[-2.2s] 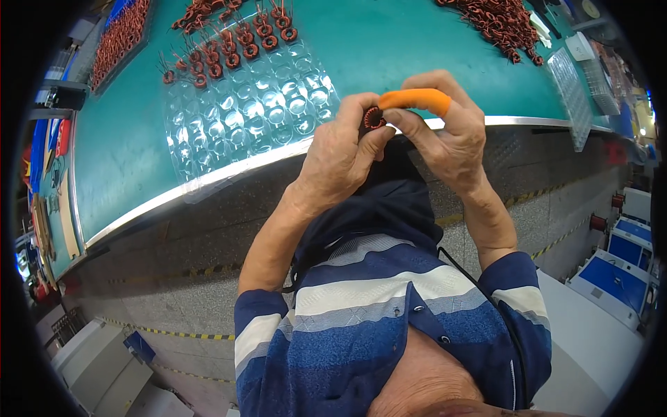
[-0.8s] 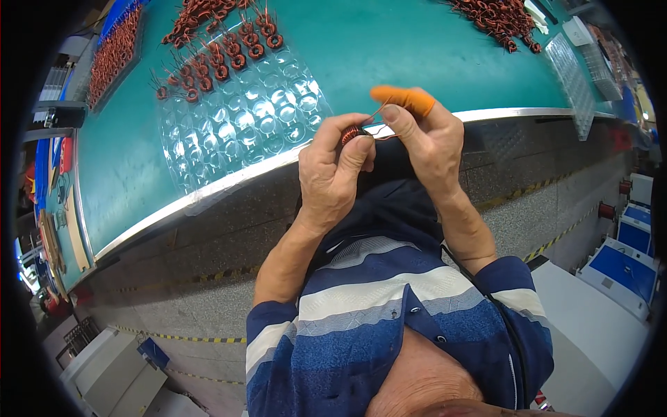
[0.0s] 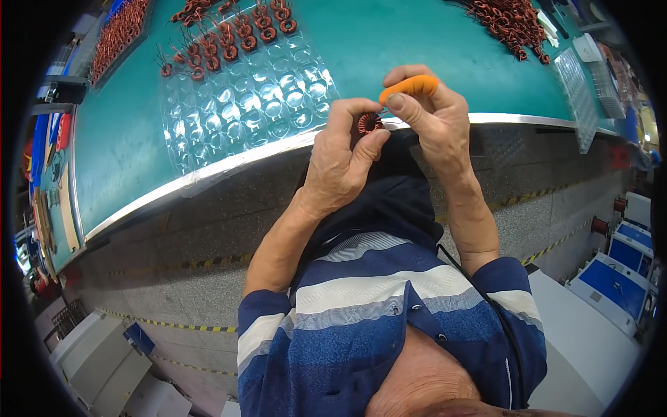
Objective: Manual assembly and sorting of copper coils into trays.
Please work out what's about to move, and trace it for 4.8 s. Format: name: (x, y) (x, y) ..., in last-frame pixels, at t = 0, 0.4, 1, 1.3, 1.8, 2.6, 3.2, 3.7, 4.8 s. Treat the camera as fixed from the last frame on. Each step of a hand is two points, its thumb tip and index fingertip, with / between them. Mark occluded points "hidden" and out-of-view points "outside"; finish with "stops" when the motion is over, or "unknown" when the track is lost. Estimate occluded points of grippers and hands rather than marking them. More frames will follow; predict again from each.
copper wire coil: (368, 123) (359, 127) (372, 116) (372, 112) (226, 96) (188, 84) (170, 79) hidden hidden
left hand: (384, 133)/(373, 110) (356, 132)/(350, 114) (357, 119)/(360, 113) (355, 119)/(354, 106) (215, 97)/(217, 91) (168, 82)/(175, 83) (166, 82)/(165, 80) (173, 78)/(172, 79) (244, 153)/(234, 109)
right hand: (391, 104)/(390, 91) (377, 120)/(372, 119) (377, 118)/(374, 95) (375, 116)/(372, 102) (403, 96)/(413, 89) (424, 102)/(424, 91) (427, 97)/(428, 88) (412, 98)/(412, 84) outside

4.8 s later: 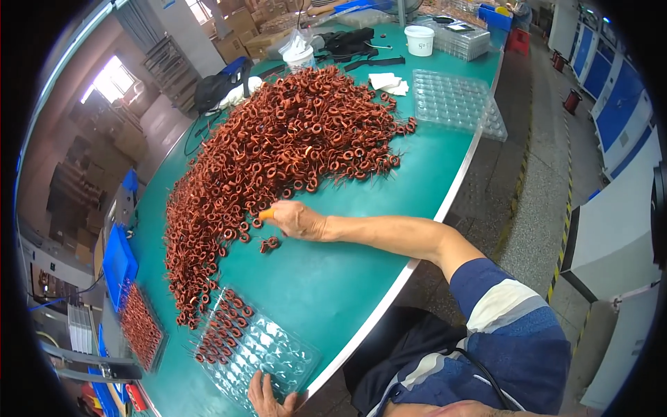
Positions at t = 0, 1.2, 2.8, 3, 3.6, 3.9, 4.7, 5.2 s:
copper wire coil: hidden hidden (319, 349) (323, 349) (316, 350) (326, 347) (324, 339) (323, 334)
left hand: (293, 392)/(266, 374) (302, 338)/(306, 325) (321, 350)/(322, 338) (328, 349)/(322, 337) (320, 352)/(317, 343) (325, 350)/(325, 346) (343, 357)/(332, 349) (338, 335)/(318, 330)
right hand: (268, 223)/(262, 216) (314, 343)/(314, 336) (321, 344)/(315, 333) (319, 337)/(321, 332) (324, 333)/(320, 330) (322, 332)/(325, 335) (336, 341)/(342, 341) (324, 323)/(329, 320)

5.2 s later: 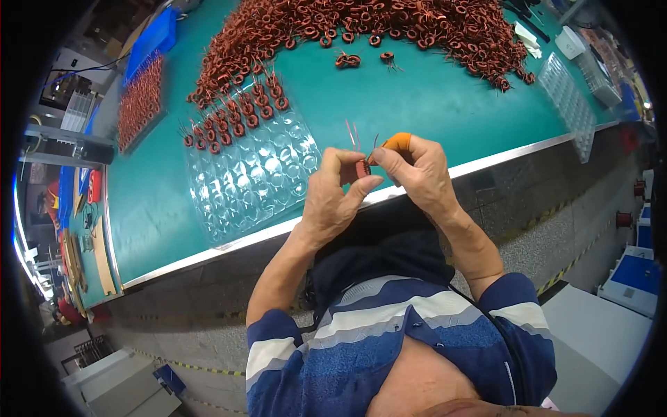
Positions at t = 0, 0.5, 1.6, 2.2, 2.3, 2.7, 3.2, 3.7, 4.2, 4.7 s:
copper wire coil: (363, 168) (348, 174) (333, 188) (331, 190) (333, 190) (268, 187) (195, 159) hidden hidden hidden
copper wire coil: (342, 62) (342, 62) (342, 62) (342, 62) (342, 62) (342, 62) (342, 62) (342, 62) (365, 58) (389, 127)
copper wire coil: (353, 60) (353, 60) (353, 60) (353, 60) (353, 60) (353, 60) (353, 60) (365, 59) (376, 59) (404, 124)
left hand: (377, 179)/(356, 162) (353, 172)/(348, 146) (349, 186)/(346, 167) (342, 182)/(351, 173) (345, 183)/(356, 176) (268, 182)/(273, 176) (190, 155)/(189, 154) (198, 160)/(197, 155) (236, 188)/(237, 181) (364, 150)/(362, 128)
right hand: (378, 153)/(379, 157) (370, 157)/(363, 139) (376, 151)/(357, 158) (364, 166)/(360, 172) (368, 170)/(366, 177) (404, 148)/(398, 145) (401, 150)/(397, 148) (357, 79)/(354, 53) (367, 65)/(369, 53) (387, 130)/(381, 100)

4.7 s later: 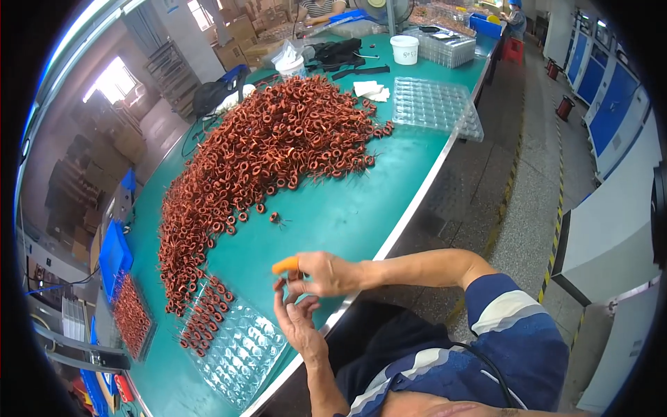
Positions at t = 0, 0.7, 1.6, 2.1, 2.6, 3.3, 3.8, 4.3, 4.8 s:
copper wire coil: (291, 281) (302, 310) (282, 310) (299, 309) (289, 311) (285, 321) (278, 315) (285, 320) (288, 321)
copper wire coil: (296, 275) (311, 296) (313, 224) (314, 192) stops
left hand: (290, 304)/(283, 287) (309, 307)/(297, 298) (277, 308)/(282, 298) (309, 307)/(299, 295) (303, 303)/(290, 296) (287, 314)/(289, 309) (279, 310)/(281, 304) (293, 315)/(290, 305) (297, 318)/(302, 307)
right hand: (294, 282)/(278, 264) (318, 309)/(287, 274) (312, 264)/(296, 234) (306, 294)/(301, 286) (310, 307)/(305, 300) (296, 293)/(291, 290) (296, 299)/(297, 296) (297, 291)/(299, 290) (305, 299)/(302, 294)

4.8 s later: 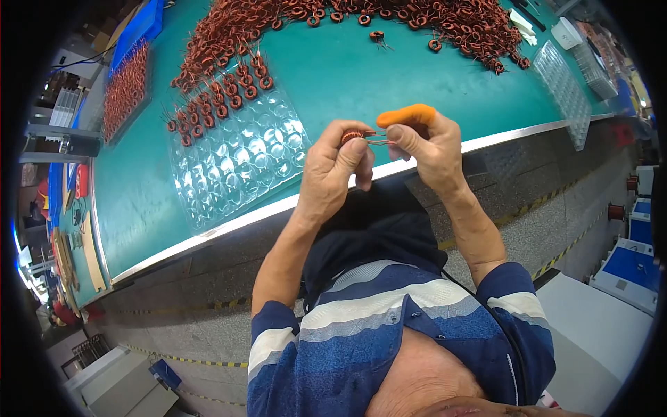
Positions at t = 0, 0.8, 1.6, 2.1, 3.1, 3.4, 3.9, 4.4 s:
copper wire coil: (352, 138) (366, 143) (382, 148) (380, 143) (364, 155) (366, 156) (371, 168) (198, 176)
left hand: (366, 141)/(373, 134) (373, 139)/(381, 127) (390, 148)/(396, 137) (385, 142)/(378, 130) (371, 163)/(367, 149) (369, 162)/(370, 141) (369, 167)/(375, 161) (195, 169)/(196, 161)
right hand: (392, 127)/(385, 119) (395, 127)/(388, 125) (404, 127)/(399, 134) (396, 132)/(392, 135) (384, 146)/(386, 147) (385, 142)/(377, 126) (379, 161)/(376, 146) (416, 113)/(415, 103)

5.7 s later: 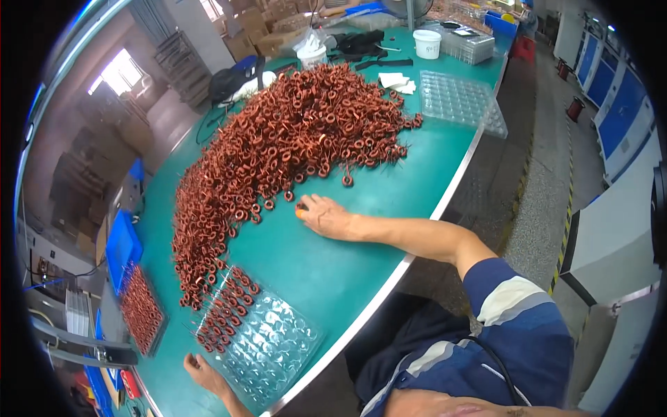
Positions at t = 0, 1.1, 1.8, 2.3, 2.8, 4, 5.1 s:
copper wire coil: (302, 207) (343, 321) (344, 318) (340, 332) (322, 311) (330, 335) (332, 345)
left hand: (195, 358)/(188, 355) (339, 320)/(337, 312) (342, 320)/(334, 312) (337, 331)/(334, 326) (334, 310)/(325, 296) (337, 327)/(339, 319) (346, 344)/(330, 333)
right hand: (305, 222)/(300, 214) (349, 302)/(334, 291) (348, 315)/(344, 307) (344, 318)/(342, 310) (342, 292)/(333, 293) (340, 314)/(333, 307) (335, 324)/(342, 329)

